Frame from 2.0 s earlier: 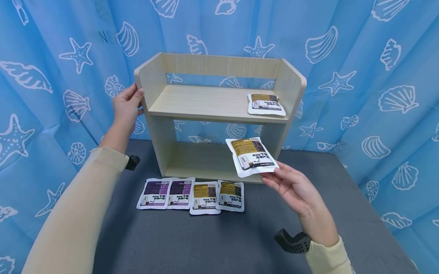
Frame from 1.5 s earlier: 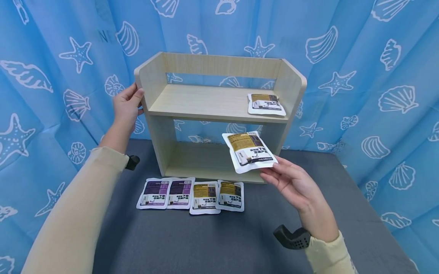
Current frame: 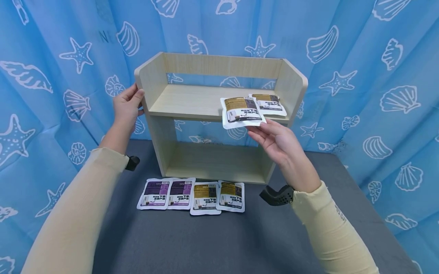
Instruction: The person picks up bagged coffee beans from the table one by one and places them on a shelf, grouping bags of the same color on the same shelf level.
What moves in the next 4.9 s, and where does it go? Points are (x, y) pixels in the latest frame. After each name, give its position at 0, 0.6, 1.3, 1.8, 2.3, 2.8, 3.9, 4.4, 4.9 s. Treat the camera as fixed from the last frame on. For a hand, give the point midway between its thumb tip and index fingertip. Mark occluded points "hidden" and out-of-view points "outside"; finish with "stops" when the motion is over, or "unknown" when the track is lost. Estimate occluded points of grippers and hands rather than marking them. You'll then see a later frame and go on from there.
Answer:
yellow and white coffee bag: (242, 111) (238, 106) (236, 102) (236, 98) (233, 99) (235, 101) stops
right hand: (264, 120) (259, 111) (258, 106) (256, 102) (254, 102) (258, 108) (270, 147) (272, 159) (275, 170)

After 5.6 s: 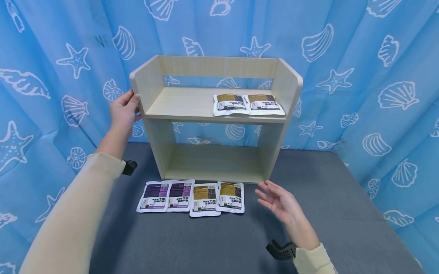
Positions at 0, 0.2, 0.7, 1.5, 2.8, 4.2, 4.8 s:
yellow and white coffee bag: (230, 196) (230, 196) (230, 196) (230, 196) (231, 194) (230, 186) (228, 180)
right hand: (272, 182) (271, 188) (266, 197) (251, 210) (248, 205) (249, 195) (249, 189)

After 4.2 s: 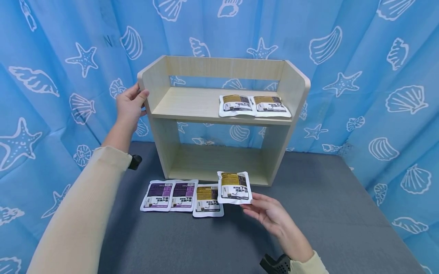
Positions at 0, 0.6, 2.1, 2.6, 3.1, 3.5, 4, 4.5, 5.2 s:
yellow and white coffee bag: (235, 187) (233, 181) (224, 162) (223, 154) (219, 141) (211, 130) (209, 119) (208, 110) (206, 103)
right hand: (253, 197) (253, 190) (247, 171) (247, 163) (244, 150) (237, 139) (231, 127) (231, 116) (224, 105)

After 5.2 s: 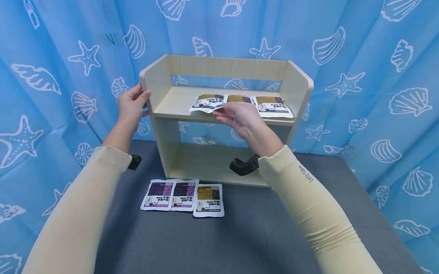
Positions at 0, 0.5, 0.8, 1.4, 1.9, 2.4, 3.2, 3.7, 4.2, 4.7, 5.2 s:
right hand: (227, 105) (228, 105) (231, 103) (233, 98) (245, 108) (256, 137) (257, 166) (256, 175) (253, 185) (248, 198) (247, 202)

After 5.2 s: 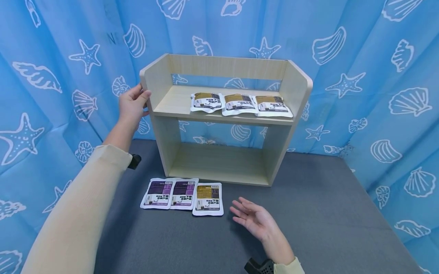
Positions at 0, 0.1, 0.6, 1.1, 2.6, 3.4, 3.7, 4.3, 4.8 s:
yellow and white coffee bag: (208, 199) (208, 199) (208, 199) (208, 199) (206, 196) (213, 193) (214, 191) (215, 184) (212, 180)
right hand: (246, 201) (246, 201) (244, 205) (240, 209) (216, 205) (228, 200) (229, 198) (231, 191) (230, 187)

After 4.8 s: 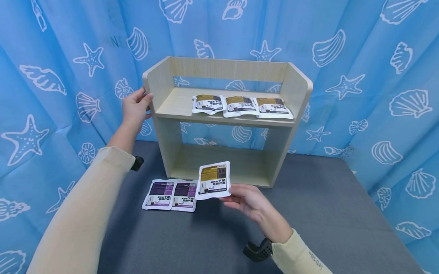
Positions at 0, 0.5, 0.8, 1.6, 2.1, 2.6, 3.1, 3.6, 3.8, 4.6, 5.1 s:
yellow and white coffee bag: (213, 180) (211, 176) (209, 172) (206, 156) (204, 146) (204, 129) (203, 113) (199, 107) (199, 106) (193, 101) (189, 100)
right hand: (231, 187) (229, 184) (228, 180) (227, 163) (227, 154) (227, 139) (225, 122) (219, 113) (217, 110) (206, 101) (204, 102)

